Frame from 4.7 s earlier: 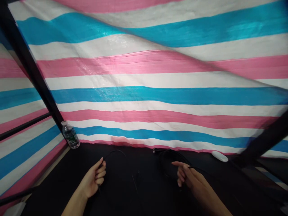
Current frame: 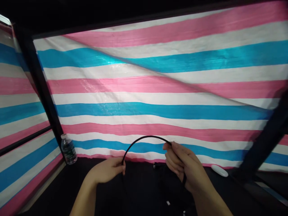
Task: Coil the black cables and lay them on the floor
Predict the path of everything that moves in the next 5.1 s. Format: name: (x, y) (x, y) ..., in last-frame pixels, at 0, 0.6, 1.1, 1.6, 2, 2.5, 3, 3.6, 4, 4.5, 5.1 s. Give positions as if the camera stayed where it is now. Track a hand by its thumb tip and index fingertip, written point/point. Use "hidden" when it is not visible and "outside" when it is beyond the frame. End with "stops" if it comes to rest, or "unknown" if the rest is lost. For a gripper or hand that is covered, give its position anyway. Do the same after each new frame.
black cable: (146, 137) (132, 132) (136, 127) (127, 122) (140, 124) (138, 163) (135, 141) (131, 141) (132, 145) (131, 142) (121, 138)
left hand: (126, 167)/(126, 174) (105, 139)/(104, 136) (100, 141)/(96, 147) (103, 140)/(104, 156) (129, 140)/(123, 137) (144, 164)/(145, 166) (119, 149)/(122, 145) (112, 136)/(110, 147) (117, 139)/(121, 151) (118, 138)/(110, 154) (95, 135)/(97, 150)
right hand: (171, 141)/(162, 149) (159, 152)/(155, 154) (170, 141)/(168, 147) (144, 146)/(142, 147) (160, 140)/(155, 148) (137, 164)/(137, 175) (148, 151)/(144, 161) (141, 157)/(139, 163) (146, 148)/(144, 158) (142, 155)/(139, 160) (156, 143)/(152, 145)

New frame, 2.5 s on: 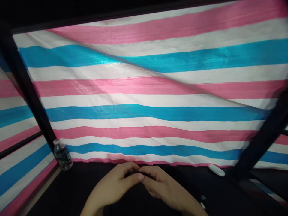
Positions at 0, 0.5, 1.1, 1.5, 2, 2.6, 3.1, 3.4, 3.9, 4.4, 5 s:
black cable: (136, 172) (132, 148) (128, 148) (129, 152) (128, 149) (117, 145) (133, 149) (131, 159) (138, 149) (134, 152) (143, 149)
left hand: (143, 174)/(143, 175) (115, 158)/(118, 152) (107, 144)/(105, 156) (113, 148)/(118, 160) (114, 147)/(106, 164) (89, 144)/(91, 160) (120, 152)/(113, 167) (125, 157)/(125, 167) (119, 157)/(114, 158) (123, 154)/(125, 150) (121, 148)/(125, 155)
right hand: (135, 176)/(135, 186) (146, 160)/(143, 170) (139, 167)/(137, 172) (144, 156)/(142, 166) (140, 165)/(137, 169) (155, 149)/(151, 149) (142, 158)/(144, 144) (139, 161)/(131, 158) (155, 147)/(149, 150) (145, 153)/(143, 157) (160, 147)/(155, 151)

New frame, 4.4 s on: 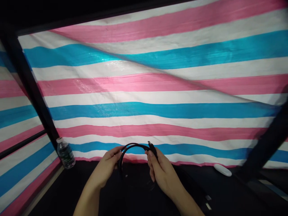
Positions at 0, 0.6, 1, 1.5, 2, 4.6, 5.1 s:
black cable: (136, 150) (145, 147) (162, 146) (135, 158) (135, 167) (116, 181) (114, 181)
left hand: (125, 152)/(127, 148) (123, 145)/(127, 153) (132, 151)/(133, 159) (124, 149)/(131, 157) (137, 159)/(134, 170) unknown
right hand: (147, 150)/(145, 155) (162, 145)/(157, 149) (168, 144)/(168, 149) (146, 153)/(142, 149) (143, 157)/(137, 151) outside/(126, 196) (126, 198)/(122, 191)

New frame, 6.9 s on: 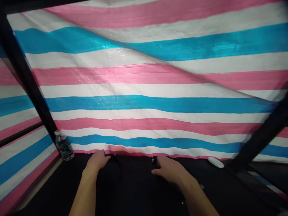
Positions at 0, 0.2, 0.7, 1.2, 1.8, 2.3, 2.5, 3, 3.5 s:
black cable: (178, 177) (178, 177) (177, 177) (177, 175) (194, 152) (197, 147) (173, 142) (138, 143) (143, 154)
left hand: (110, 156)/(106, 157) (120, 159)/(117, 160) (131, 167)/(128, 167) (133, 171)/(130, 169) (136, 171)/(134, 169) (146, 163)/(146, 161) (156, 173)/(154, 164) (124, 135)/(126, 140) (126, 141)/(122, 134)
right hand: (154, 172)/(157, 169) (165, 179)/(168, 174) (168, 174)/(168, 176) (167, 170)/(167, 171) (194, 142)/(193, 145) (209, 139)/(209, 144) (194, 137)/(195, 144) (149, 147)/(147, 143) (149, 166)/(147, 165)

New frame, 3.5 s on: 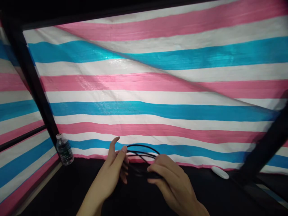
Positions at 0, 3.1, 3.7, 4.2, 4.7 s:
black cable: (140, 161) (147, 95) (133, 167) (136, 167) (139, 160)
left hand: (125, 147)/(122, 140) (81, 159)/(83, 164) (109, 143)/(108, 150) (107, 140)/(106, 146) (117, 147)/(116, 156)
right hand: (147, 173)/(145, 172) (213, 156)/(211, 160) (167, 146)/(164, 153) (160, 148)/(158, 153) (154, 155)/(150, 158)

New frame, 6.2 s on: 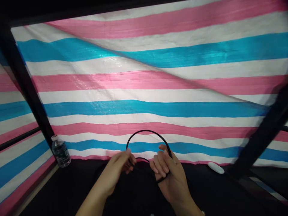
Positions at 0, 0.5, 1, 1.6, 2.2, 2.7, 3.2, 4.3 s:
black cable: (146, 153) (142, 160) (142, 160) (143, 167) (147, 164) (138, 156) (131, 169) (136, 161)
left hand: (129, 148)/(132, 160) (135, 173)/(134, 173) unknown
right hand: (162, 150)/(158, 149) (156, 154)/(150, 152) (169, 145)/(165, 161) (160, 156)/(159, 165) (156, 150)/(165, 164) (137, 210)/(141, 198) (149, 196)/(140, 199) (147, 157)/(143, 146)

